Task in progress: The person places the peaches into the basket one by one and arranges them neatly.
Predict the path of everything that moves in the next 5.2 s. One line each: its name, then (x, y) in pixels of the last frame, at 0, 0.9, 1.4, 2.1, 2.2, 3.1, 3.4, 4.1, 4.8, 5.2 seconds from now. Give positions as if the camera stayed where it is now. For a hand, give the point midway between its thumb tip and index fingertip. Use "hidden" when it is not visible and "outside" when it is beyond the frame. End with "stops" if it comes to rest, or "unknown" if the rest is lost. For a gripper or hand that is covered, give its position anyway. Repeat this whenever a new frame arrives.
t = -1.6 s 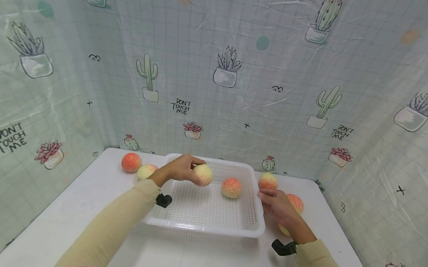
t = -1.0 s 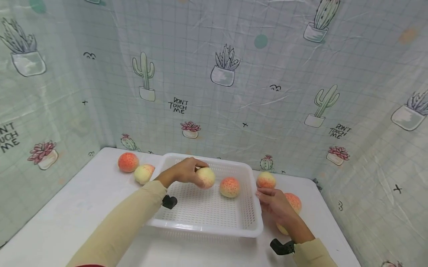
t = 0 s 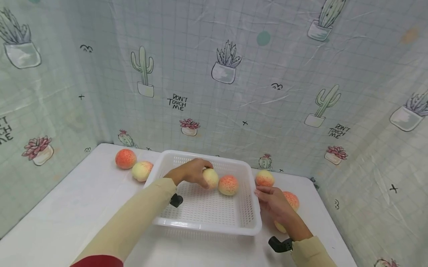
left hand: (209, 180) (210, 183) (209, 180) (201, 167) (197, 162) (133, 154) (136, 161) (144, 169) (144, 167) (142, 166)

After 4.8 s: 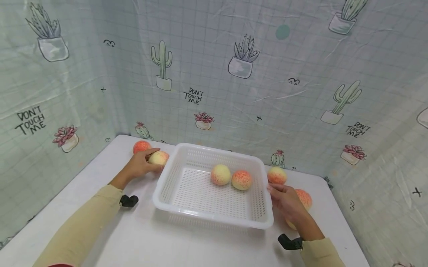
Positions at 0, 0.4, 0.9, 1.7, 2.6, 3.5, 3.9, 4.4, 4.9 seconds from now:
yellow and pink peach: (158, 161) (157, 160) (156, 158) (153, 154) (155, 149) (159, 150) (162, 150) (168, 148) (174, 149)
left hand: (159, 158) (158, 158) (156, 157) (153, 152) (154, 148) (158, 148) (161, 148) (167, 147) (173, 148)

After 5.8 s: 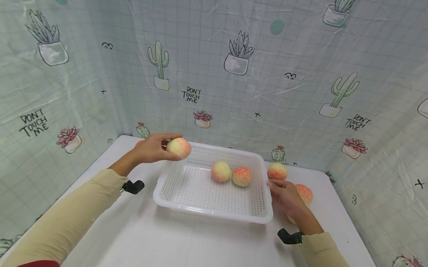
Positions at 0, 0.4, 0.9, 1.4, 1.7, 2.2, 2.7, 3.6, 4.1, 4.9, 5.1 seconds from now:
yellow and pink peach: (179, 149) (183, 149) (189, 147) (193, 148) (196, 148) (198, 149) (199, 150) (201, 158) (201, 162) (202, 165) (202, 166)
left hand: (179, 147) (184, 147) (190, 146) (195, 147) (197, 148) (200, 149) (200, 151) (201, 159) (201, 163) (201, 166) (201, 167)

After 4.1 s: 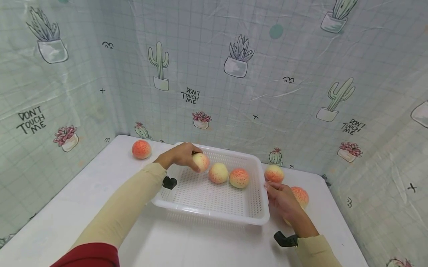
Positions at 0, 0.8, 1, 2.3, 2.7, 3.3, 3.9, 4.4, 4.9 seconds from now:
left hand: (200, 164) (199, 167) (200, 167) (199, 169) (199, 162) (182, 146) (151, 145) (140, 144) (139, 146)

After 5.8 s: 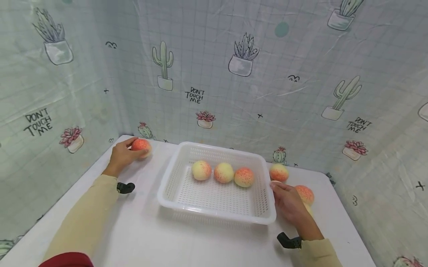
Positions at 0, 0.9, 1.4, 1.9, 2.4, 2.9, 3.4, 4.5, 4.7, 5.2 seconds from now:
red-orange peach: (141, 148) (147, 147) (154, 144) (162, 146) (170, 152) (179, 154) (187, 156) (189, 171) stops
left hand: (139, 145) (145, 144) (153, 141) (161, 145) (171, 150) (180, 154) (187, 157) (190, 172) stops

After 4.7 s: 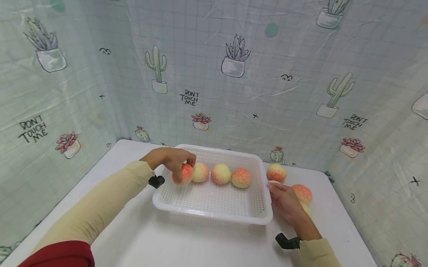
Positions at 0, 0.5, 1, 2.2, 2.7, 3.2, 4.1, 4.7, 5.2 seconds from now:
left hand: (184, 176) (185, 177) (184, 178) (185, 159) (168, 155) (162, 158) (157, 160) (164, 164) (165, 167)

